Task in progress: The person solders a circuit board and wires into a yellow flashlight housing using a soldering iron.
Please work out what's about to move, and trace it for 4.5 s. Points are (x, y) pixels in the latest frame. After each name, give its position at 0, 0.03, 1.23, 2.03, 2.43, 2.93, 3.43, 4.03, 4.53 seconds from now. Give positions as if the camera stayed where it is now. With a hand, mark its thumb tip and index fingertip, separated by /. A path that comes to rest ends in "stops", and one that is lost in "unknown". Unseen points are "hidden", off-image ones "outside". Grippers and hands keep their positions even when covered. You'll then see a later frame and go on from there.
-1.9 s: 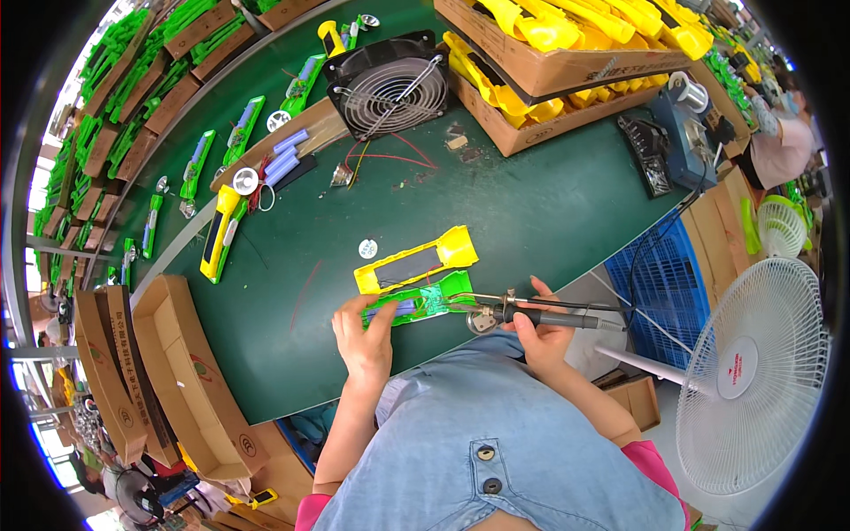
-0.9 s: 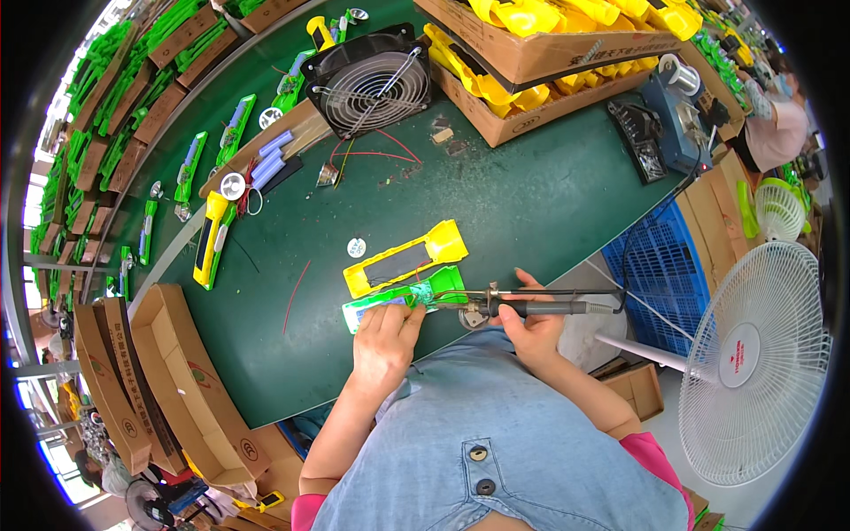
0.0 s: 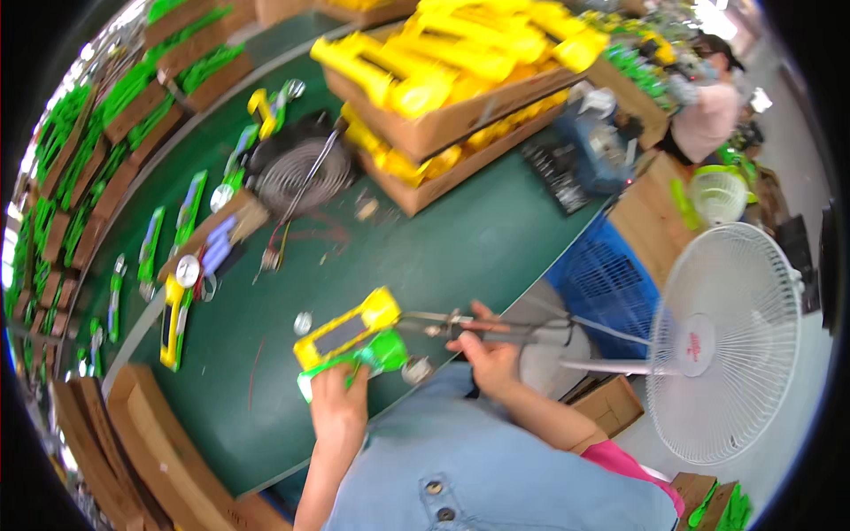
soldering iron: (475, 325) (478, 329) (524, 265) (544, 264) (540, 63) (577, 101) (433, 332) (436, 332) (432, 347)
yellow flashlight housing: (345, 332) (347, 332) (174, 169) (178, 182) (181, 193) stops
green flashlight housing with circuit board: (356, 364) (359, 362) (186, 166) (189, 181) (192, 193) stops
yellow flashlight housing: hidden hidden hidden hidden hidden (475, 57) (380, 320) (377, 334) (372, 351)
green flashlight housing with circuit board: (190, 208) (190, 208) (190, 208) (190, 208) (232, 318) (349, 387) stops
left hand: (361, 385)/(366, 365) (355, 379)/(357, 359) (186, 198)/(168, 196) (213, 180)/(194, 139) (200, 309)/(186, 301) (331, 401)/(320, 395) (378, 378)/(374, 367) (376, 386)/(375, 375) (330, 368)/(330, 363)
right hand: (464, 338)/(469, 324) (467, 336)/(472, 321) (523, 268)/(530, 254) (538, 260)/(545, 249) (532, 76)/(539, 37) (545, 115)/(552, 83) (431, 338)/(428, 321) (433, 344)/(433, 322) (426, 355)/(423, 342)

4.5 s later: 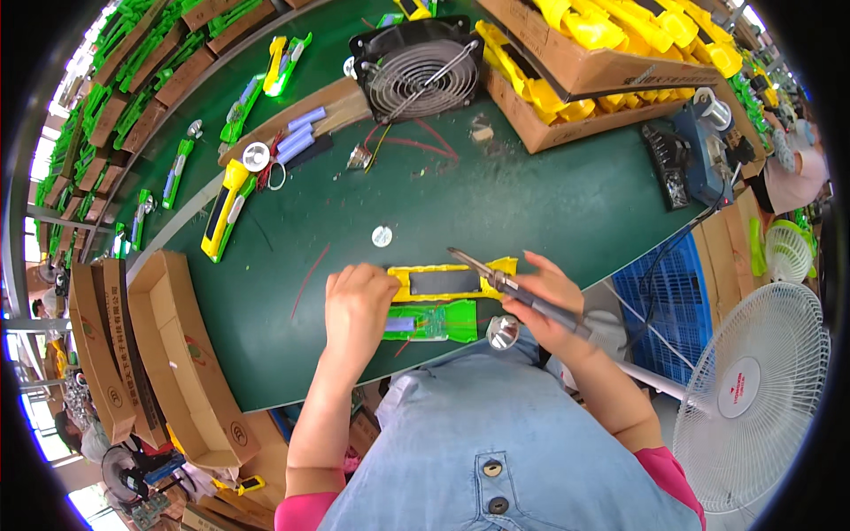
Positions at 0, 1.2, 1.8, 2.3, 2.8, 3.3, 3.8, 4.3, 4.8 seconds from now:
soldering iron: (518, 292) (512, 270) (534, 273) (531, 278) (508, 276) (533, 253) (530, 252) (548, 271) (476, 291)
yellow flashlight housing: (450, 280) (445, 281) (454, 279) (459, 281) (425, 280) stops
left hand: (395, 289)/(398, 284) (399, 285)/(401, 283) (395, 285)/(398, 283) (441, 302)/(447, 289) (439, 287)/(445, 282) (434, 284)/(436, 285) stops
right hand: (507, 300)/(511, 284) (496, 273)/(493, 262) (518, 300)/(535, 260) (515, 304)/(526, 263) (495, 297)/(503, 263) (519, 262)/(518, 249) (509, 264)/(509, 251) (524, 279)/(525, 259) (465, 337)/(474, 276)

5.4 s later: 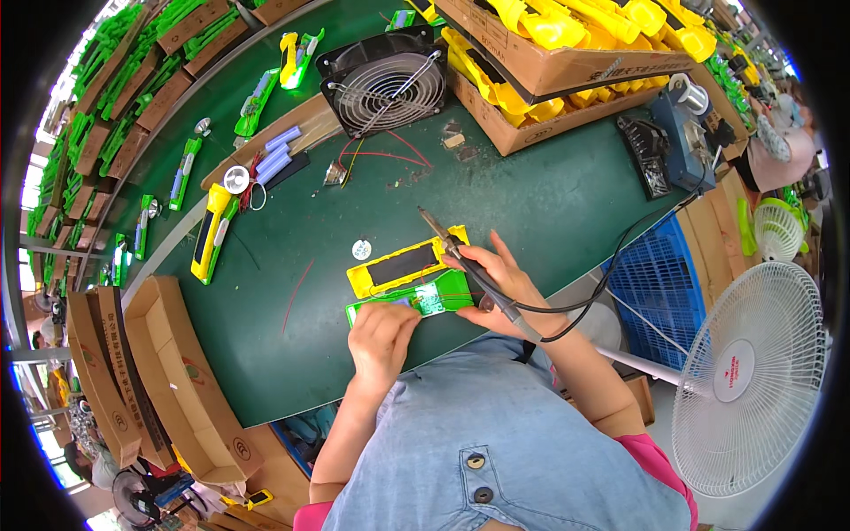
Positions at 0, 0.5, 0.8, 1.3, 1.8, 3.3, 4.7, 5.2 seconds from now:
soldering iron: (481, 276) (530, 324) (523, 315) (522, 314) (535, 307) (527, 318) (560, 284) (586, 250)
yellow flashlight housing: (408, 263) (408, 263) (408, 263) (408, 263) (408, 263) (408, 263) (408, 263) (404, 283)
left hand: (419, 322)/(422, 313) (426, 313)/(422, 307) (420, 314)/(415, 312) (419, 312)/(415, 312) (419, 311)/(414, 311) (419, 329)/(426, 311) (408, 311)/(416, 294) (374, 320)/(363, 305)
right hand: (464, 311)/(460, 255) (501, 329)/(509, 315) (507, 318)/(517, 298) (503, 314)/(510, 298) (520, 310)/(526, 291) (511, 320)/(518, 303) (551, 286)/(559, 266) (577, 242)/(586, 228)

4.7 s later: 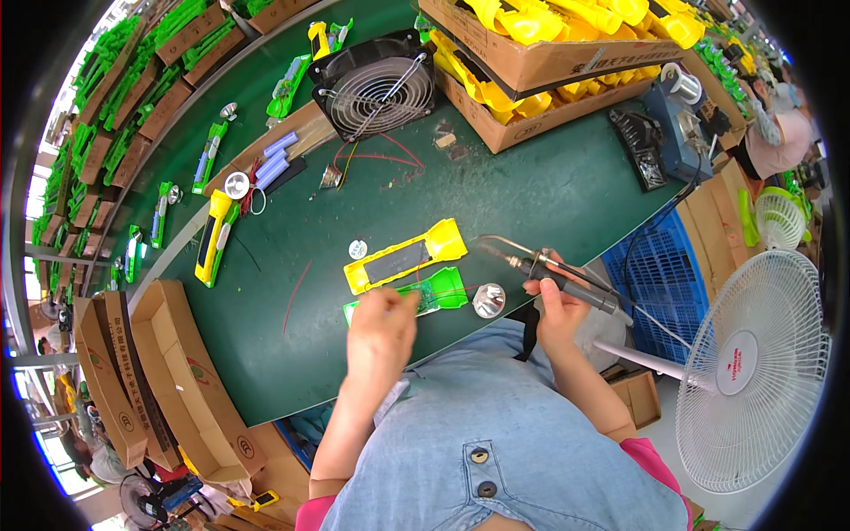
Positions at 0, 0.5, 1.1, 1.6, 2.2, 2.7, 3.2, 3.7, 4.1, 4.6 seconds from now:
soldering iron: (555, 279) (582, 244) (578, 242) (581, 243) (630, 66) outside (507, 245) (492, 275) (494, 296) (485, 262)
yellow flashlight housing: (405, 258) (397, 283) (230, 71) (269, 75) stops
green flashlight housing with circuit board: (408, 296) (403, 303) (236, 65) (279, 85) stops
yellow flashlight housing: hidden hidden hidden hidden hidden outside (444, 250) (438, 263) (432, 288) (428, 290)
green flashlight housing with circuit board: (210, 155) (210, 155) (210, 155) (228, 142) (355, 281) (388, 317) (391, 326) (394, 334) stops
yellow flashlight housing: hidden hidden hidden hidden hidden hidden (439, 222) (455, 211) stops
left hand: (403, 310)/(409, 293) (371, 320)/(358, 305) (250, 109)/(227, 104) (235, 155)/(218, 148) (347, 290)/(352, 247) (422, 307)/(426, 286) (417, 308)/(419, 298) (376, 296)/(376, 289) (386, 302)/(385, 300) (390, 302)/(391, 303)
right hand: (546, 281)/(553, 260) (572, 236)/(581, 222) (570, 238)/(579, 223) (573, 241)/(582, 228) (586, 59)/(615, 25) outside (505, 236)/(502, 224) (498, 287)/(488, 272) (484, 310)/(480, 284) (463, 274)/(461, 267)

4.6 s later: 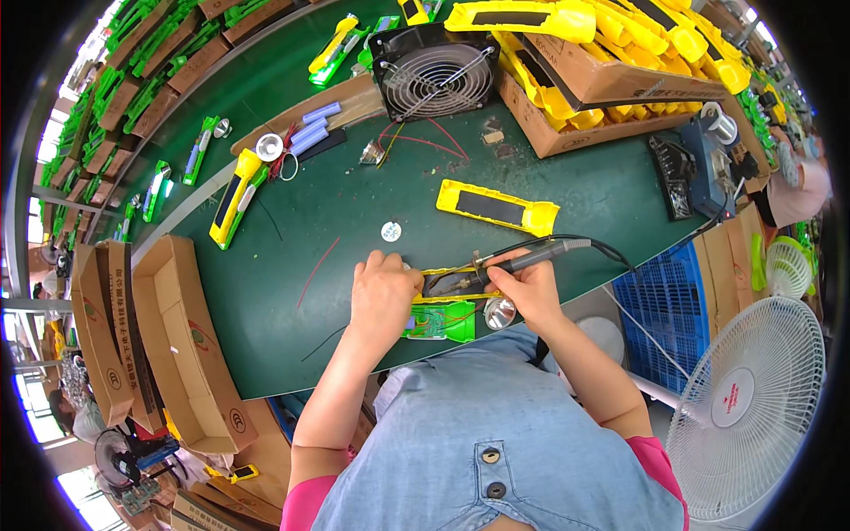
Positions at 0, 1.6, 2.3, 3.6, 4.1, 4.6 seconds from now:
soldering iron: (515, 263) (537, 285) (537, 280) (534, 257) (552, 275) (484, 304)
yellow flashlight housing: (456, 283) (466, 283) (463, 281) (433, 281) stops
left hand: (416, 289)/(416, 290) (409, 287)/(409, 286) (451, 317)/(456, 310) (442, 286)/(443, 286) (440, 286)/(442, 286) (446, 292)/(446, 291)
right hand: (492, 272)/(491, 265) (522, 300)/(532, 269) (520, 294)/(527, 260) (519, 265)/(519, 254) (534, 282)/(536, 265) (473, 342)/(479, 293)

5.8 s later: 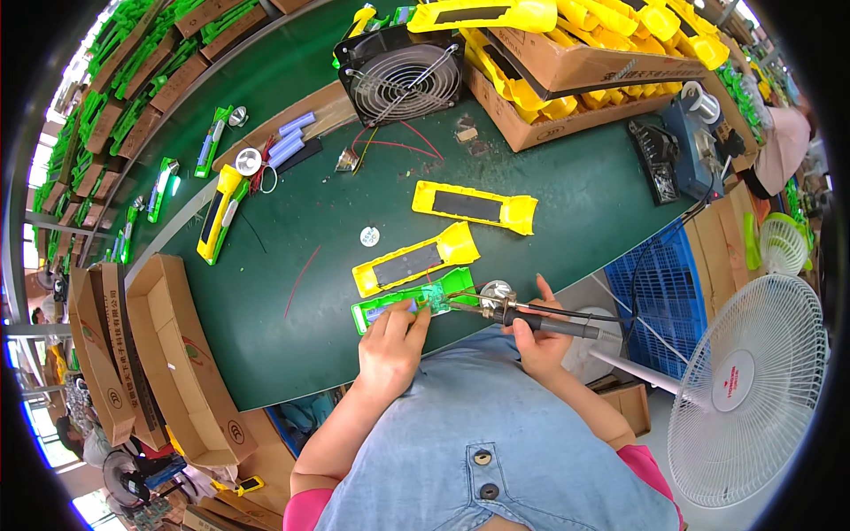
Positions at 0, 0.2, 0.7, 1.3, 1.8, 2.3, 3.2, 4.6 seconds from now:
soldering iron: (526, 319) (526, 319) (529, 320) (529, 315) (563, 277) (524, 221) (528, 227) (523, 241)
yellow flashlight housing: (416, 262) (416, 262) (416, 262) (416, 262) (416, 262) (410, 280) (307, 52) (308, 44)
green flashlight housing with circuit board: (414, 300) (414, 300) (413, 299) (415, 301) (416, 300) (419, 302) (323, 59) (326, 50)
green flashlight housing with circuit board: (212, 141) (212, 141) (212, 141) (212, 141) (212, 141) (212, 141) (212, 141) (406, 312)
left hand: (420, 328)/(428, 311) (421, 328)/(428, 308) (421, 328)/(431, 306) (423, 324)/(431, 308) (422, 321)/(428, 302) (366, 307)/(362, 289) (328, 70)/(298, 73) (443, 304)/(444, 302)
right hand: (515, 323)/(524, 309) (515, 322)/(525, 308) (512, 320)/(525, 306) (510, 318)/(521, 302) (547, 279)/(558, 258) (511, 231)/(520, 194) (517, 239)/(524, 204) (523, 244)/(518, 221)

